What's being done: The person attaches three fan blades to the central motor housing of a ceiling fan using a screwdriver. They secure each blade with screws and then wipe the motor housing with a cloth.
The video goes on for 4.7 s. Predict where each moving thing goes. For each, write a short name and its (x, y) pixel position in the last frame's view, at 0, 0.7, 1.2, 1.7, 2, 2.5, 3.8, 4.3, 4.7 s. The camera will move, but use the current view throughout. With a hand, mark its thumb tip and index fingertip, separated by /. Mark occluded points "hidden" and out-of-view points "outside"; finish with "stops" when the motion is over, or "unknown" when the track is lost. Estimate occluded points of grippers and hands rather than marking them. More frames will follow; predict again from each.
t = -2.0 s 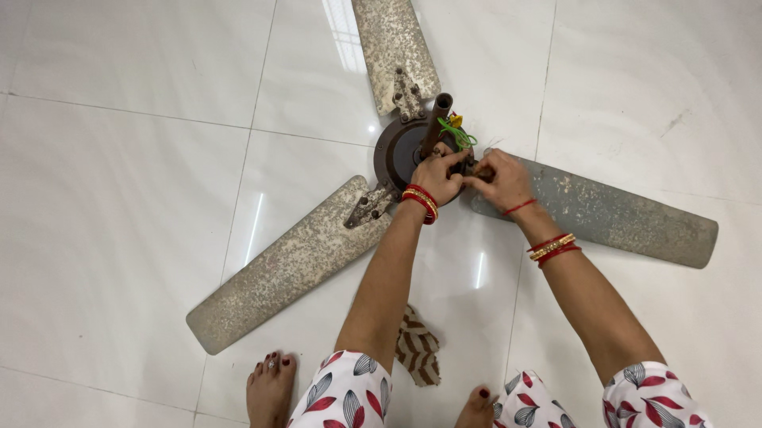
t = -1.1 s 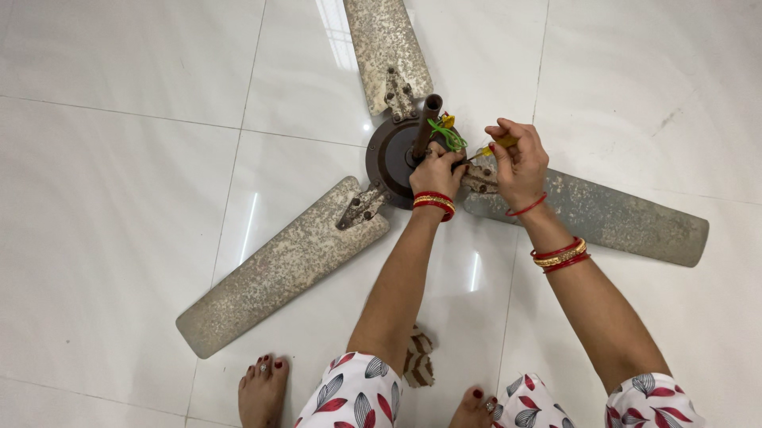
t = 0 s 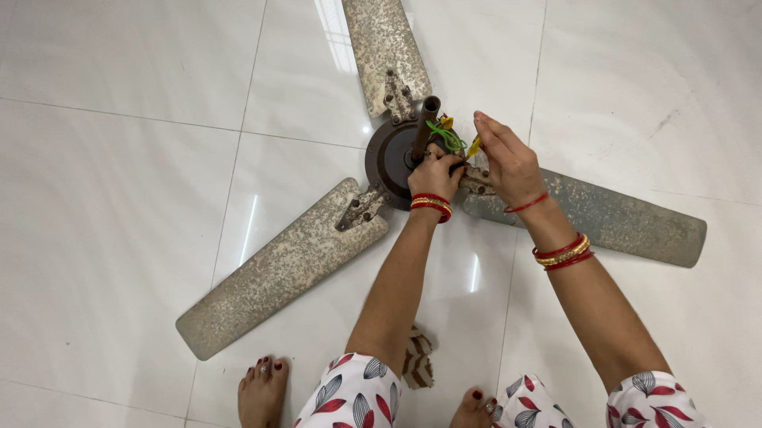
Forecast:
yellow-handled screwdriver: (474, 147) (480, 149) (487, 223) (470, 234) (445, 233) (455, 221) stops
brown and beige striped cloth: (418, 358) (418, 358) (418, 358) (418, 358) (418, 358) (381, 347) (452, 172) (440, 132) (438, 165)
left hand: (463, 170)/(460, 161) (458, 184)/(450, 175) (452, 184)/(451, 172) (430, 267)/(431, 254) (402, 333)/(406, 323) (383, 288)/(384, 280) (394, 163)/(389, 136) (396, 163)/(391, 138) (394, 157)/(391, 132)
right hand: (482, 142)/(476, 121) (485, 143)/(481, 126) (476, 186)/(472, 164) (475, 217)/(479, 203) (459, 242)/(463, 230) (382, 366)/(370, 352) (454, 161)/(442, 132) (439, 157)/(429, 142) (406, 205)/(406, 179)

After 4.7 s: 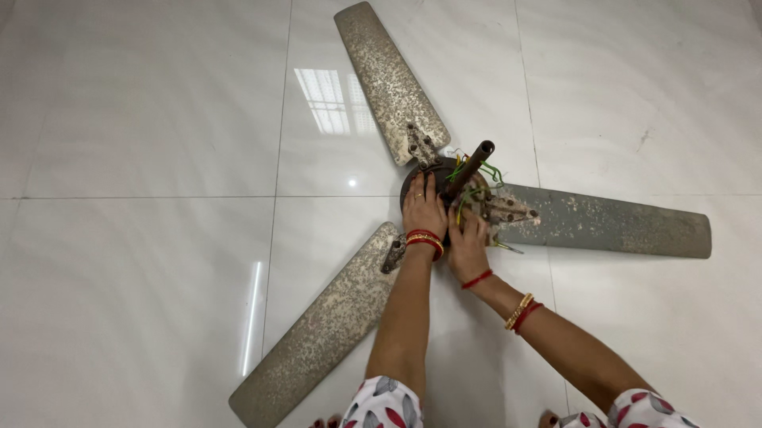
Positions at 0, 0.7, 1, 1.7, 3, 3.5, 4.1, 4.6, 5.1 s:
brown and beige striped cloth: (474, 199) (409, 175) (433, 224) (483, 221) (477, 197) (474, 181) (487, 191) (497, 204) (489, 240)
white capacitor with green and yellow wires: (461, 160) (461, 160) (461, 160) (461, 160) (461, 160) (480, 170) (487, 166) (487, 232) (464, 250)
left hand: (437, 197)/(430, 176) (391, 202)/(392, 187) (406, 218)/(398, 191) (399, 229)/(406, 194) (421, 191)/(423, 179) (436, 168)/(457, 169) (459, 235)/(457, 220) (505, 250)/(501, 230) (454, 240)/(488, 241)
right hand: (455, 239)/(452, 215) (396, 200)/(401, 172) (454, 241)/(438, 229) (501, 235)/(501, 216) (484, 211)/(475, 192) (480, 191)/(466, 173) (505, 201)/(507, 199) (515, 195)/(513, 189) (506, 291)/(494, 284)

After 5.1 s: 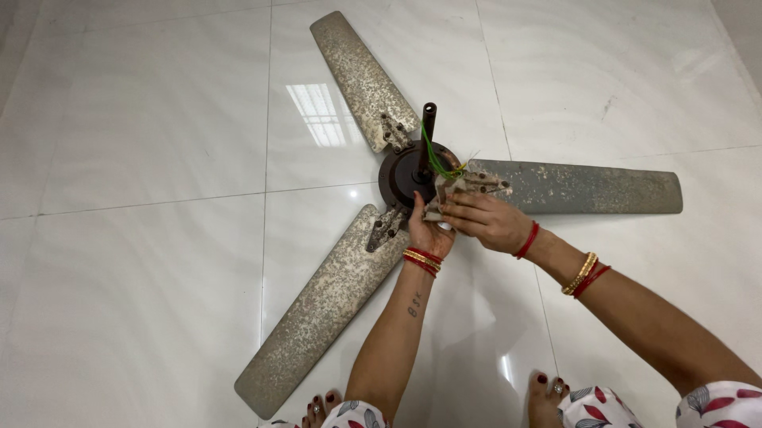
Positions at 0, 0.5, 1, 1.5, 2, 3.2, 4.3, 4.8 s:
brown and beige striped cloth: (451, 193) (448, 205) (434, 213) (390, 165) (395, 144) (479, 171) (475, 213) (448, 189)
white capacitor with green and yellow wires: (438, 214) (435, 204) (421, 210) (383, 211) (396, 210) (452, 202) (437, 218) (420, 218)
left hand: (416, 192)/(447, 190) (412, 191)/(442, 184) (411, 199)/(426, 193) (380, 212)/(371, 206) (388, 214)/(381, 203) (437, 164)/(440, 155) (412, 182)/(419, 172) (401, 192)/(404, 180)
right hand: (460, 224)/(447, 217) (454, 241)/(443, 232) (448, 248)/(429, 232) (389, 193)/(380, 177) (390, 172)/(390, 155) (490, 169)/(486, 158) (477, 223)/(471, 215) (451, 202)/(442, 194)

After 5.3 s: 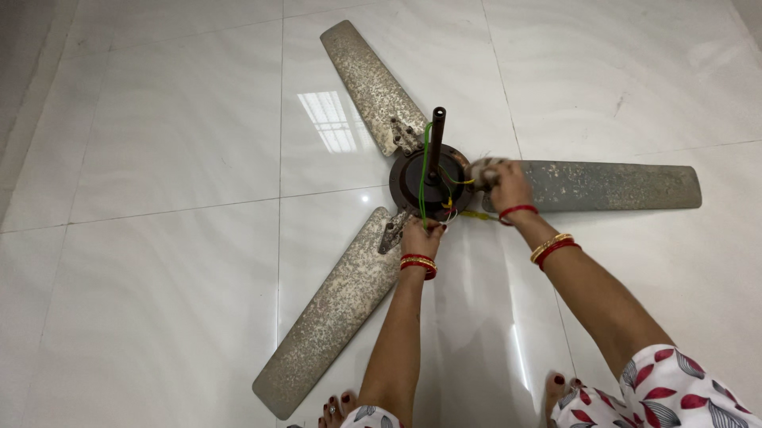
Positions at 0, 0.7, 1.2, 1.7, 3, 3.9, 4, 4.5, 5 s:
brown and beige striped cloth: (486, 174) (463, 204) (469, 187) (462, 179) (466, 167) (428, 188) (428, 195) (458, 149) (464, 205)
white capacitor with green and yellow wires: (438, 224) (447, 232) (449, 230) (418, 231) (421, 204) (403, 242) (402, 243) (405, 217) (411, 212)
left hand: (444, 229)/(436, 224) (440, 240)/(445, 221) (449, 243)/(444, 225) (419, 221)/(425, 219) (411, 194)/(419, 188) (410, 229)/(403, 211) (411, 231)/(404, 211) (406, 218)/(385, 189) (415, 211)/(393, 186)
right hand: (495, 185)/(488, 176) (465, 221)/(456, 206) (476, 205)/(469, 192) (469, 189)/(463, 179) (474, 183)/(470, 168) (423, 208)/(411, 196) (423, 214)/(414, 204) (476, 144)/(464, 147) (468, 202)/(470, 192)

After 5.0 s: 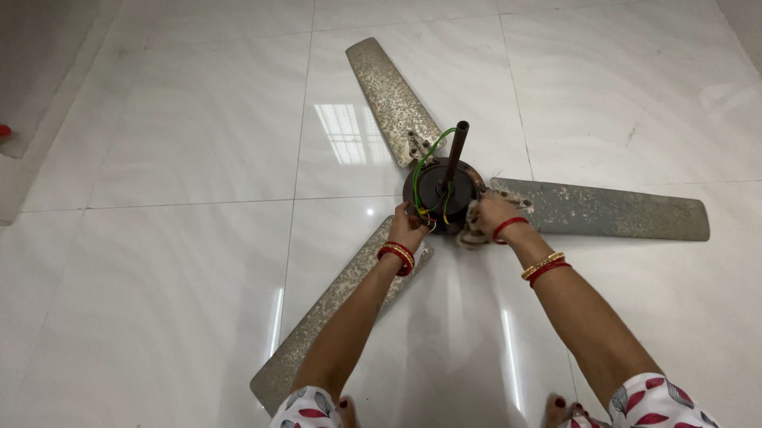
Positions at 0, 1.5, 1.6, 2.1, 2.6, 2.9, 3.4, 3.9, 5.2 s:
brown and beige striped cloth: (475, 225) (481, 204) (467, 221) (394, 205) (426, 161) (418, 180) (483, 205) (395, 240) (476, 204)
white capacitor with green and yellow wires: (421, 228) (410, 246) (404, 233) (438, 187) (398, 174) (398, 186) (401, 187) (389, 203) (416, 217)
left hand: (426, 228)/(405, 201) (412, 225)/(399, 199) (407, 213)/(398, 191) (442, 184)/(434, 168) (407, 184)/(399, 160) (400, 191)/(397, 182) (405, 186)/(404, 188) (389, 204)/(388, 200) (422, 225)/(406, 208)
right hand: (480, 222)/(482, 212) (473, 235)/(468, 227) (463, 250)/(453, 244) (407, 210)/(401, 193) (404, 183)/(408, 161) (405, 209)/(404, 190) (489, 220)/(467, 215) (404, 262)/(395, 259) (488, 206)/(483, 205)

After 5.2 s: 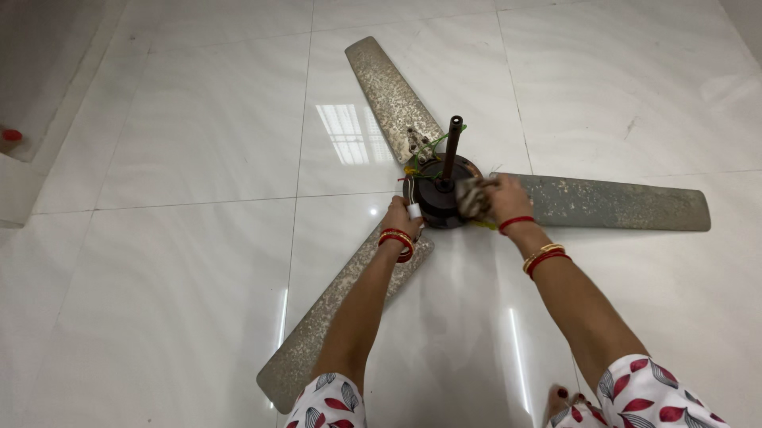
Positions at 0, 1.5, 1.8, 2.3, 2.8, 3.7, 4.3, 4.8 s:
brown and beige striped cloth: (474, 197) (453, 169) (472, 147) (442, 183) (455, 197) (442, 154) (444, 207) (484, 249)
white capacitor with green and yellow wires: (414, 212) (472, 225) (463, 236) (462, 224) (453, 220) (470, 228) (472, 213) (472, 213)
left hand: (421, 220)/(404, 204) (430, 185)/(439, 184) (466, 208)/(475, 212) (433, 218)/(428, 220) (429, 129)/(436, 128) (456, 221)/(465, 220) (430, 205)/(406, 189) (429, 173)/(441, 205)
right hand: (486, 198)/(481, 198) (472, 173)/(461, 170) (458, 152)/(451, 144) (445, 188)/(442, 183) (456, 205)/(448, 198) (443, 157)/(456, 144) (446, 212)/(446, 206) (468, 204)/(469, 210)

